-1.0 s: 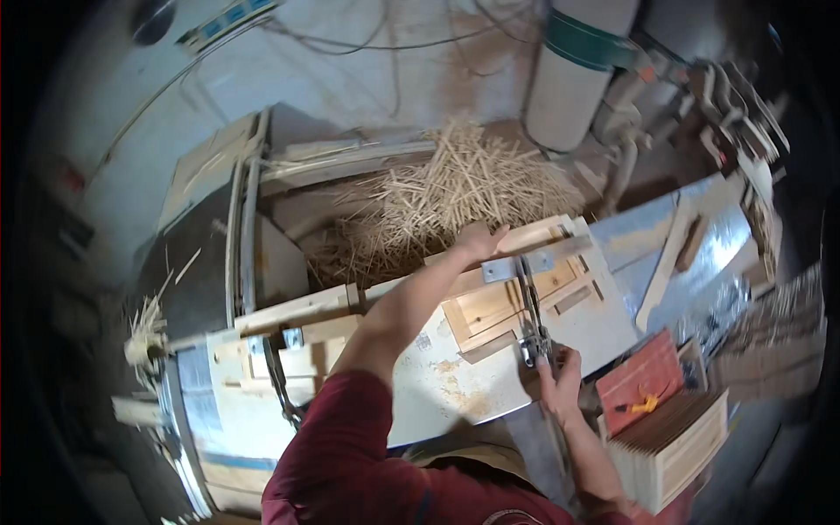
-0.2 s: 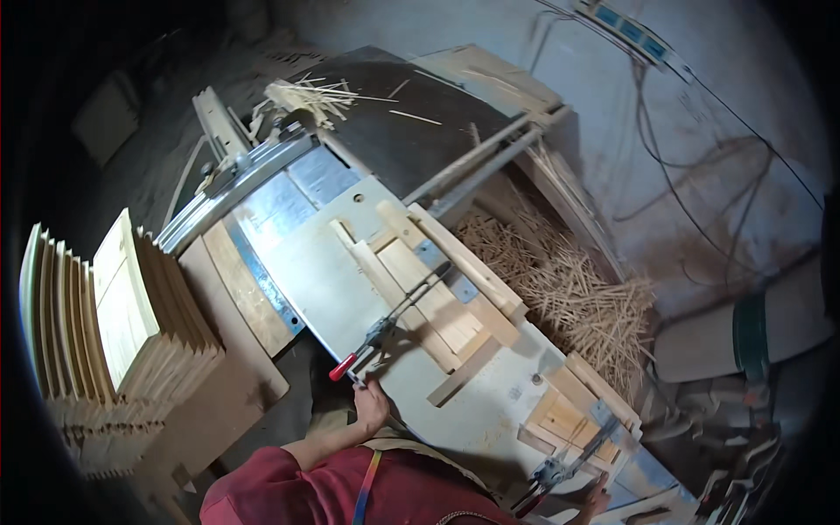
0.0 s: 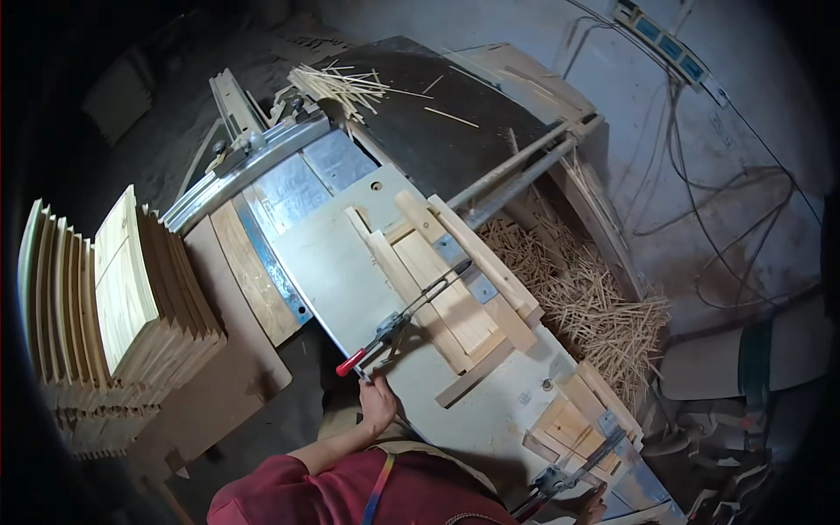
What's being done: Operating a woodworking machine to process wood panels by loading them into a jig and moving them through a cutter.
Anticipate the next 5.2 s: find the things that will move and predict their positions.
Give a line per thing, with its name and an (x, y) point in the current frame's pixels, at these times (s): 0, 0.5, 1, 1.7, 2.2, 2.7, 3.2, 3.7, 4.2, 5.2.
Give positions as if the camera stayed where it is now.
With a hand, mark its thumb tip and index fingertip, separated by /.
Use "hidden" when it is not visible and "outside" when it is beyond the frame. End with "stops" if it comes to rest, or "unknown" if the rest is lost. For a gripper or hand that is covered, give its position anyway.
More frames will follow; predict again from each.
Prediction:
sliding saw table with wooden jig: (486, 374) (474, 378) (534, 437) (568, 501) (593, 505) (597, 482) (621, 493) (675, 508) (569, 441) (505, 381)
red-handled toggle clamp with long wooden bar: (398, 322) (398, 322) (398, 322) (398, 322) (398, 322) (398, 322) (398, 322) (398, 322) (398, 322) (406, 306)
left hand: (384, 372)/(385, 374) (387, 361)/(379, 365) (524, 496)/(509, 486) (499, 476)/(479, 479) (517, 489)/(486, 493) (507, 484)/(479, 484) (504, 481)/(472, 480) (603, 495)/(581, 489) (544, 507)/(530, 507) (394, 327)/(373, 335)
right hand: (609, 483)/(602, 502) (602, 469)/(595, 487) (596, 504)/(591, 503) outside outside outside outside outside (661, 517)/(664, 514) (530, 487)/(550, 480)

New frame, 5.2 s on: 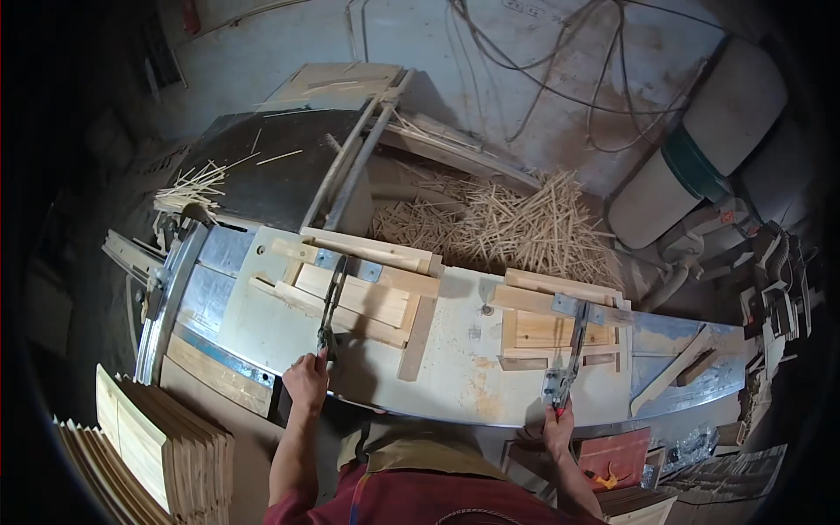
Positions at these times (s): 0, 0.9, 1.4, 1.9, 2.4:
sliding saw table with wooden jig: (453, 335) (437, 355) stops
red-handled toggle clamp with long wooden bar: (327, 328) (320, 332) (344, 349) stops
red-handled toggle clamp with short wooden bar: (564, 374) (582, 377) hidden hidden hidden
pale pine panel with a dark knot: (354, 289) (354, 289) (389, 274) (239, 146) (146, 428)
left hand: (332, 351)/(322, 367) (258, 317)/(294, 328) (296, 385)/(308, 383) (256, 406)/(267, 395) (178, 493)/(189, 482)
right hand: (557, 406)/(572, 389) (609, 389)/(626, 374) (409, 239)/(416, 227) (327, 70)/(341, 77) (132, 385)/(132, 376)

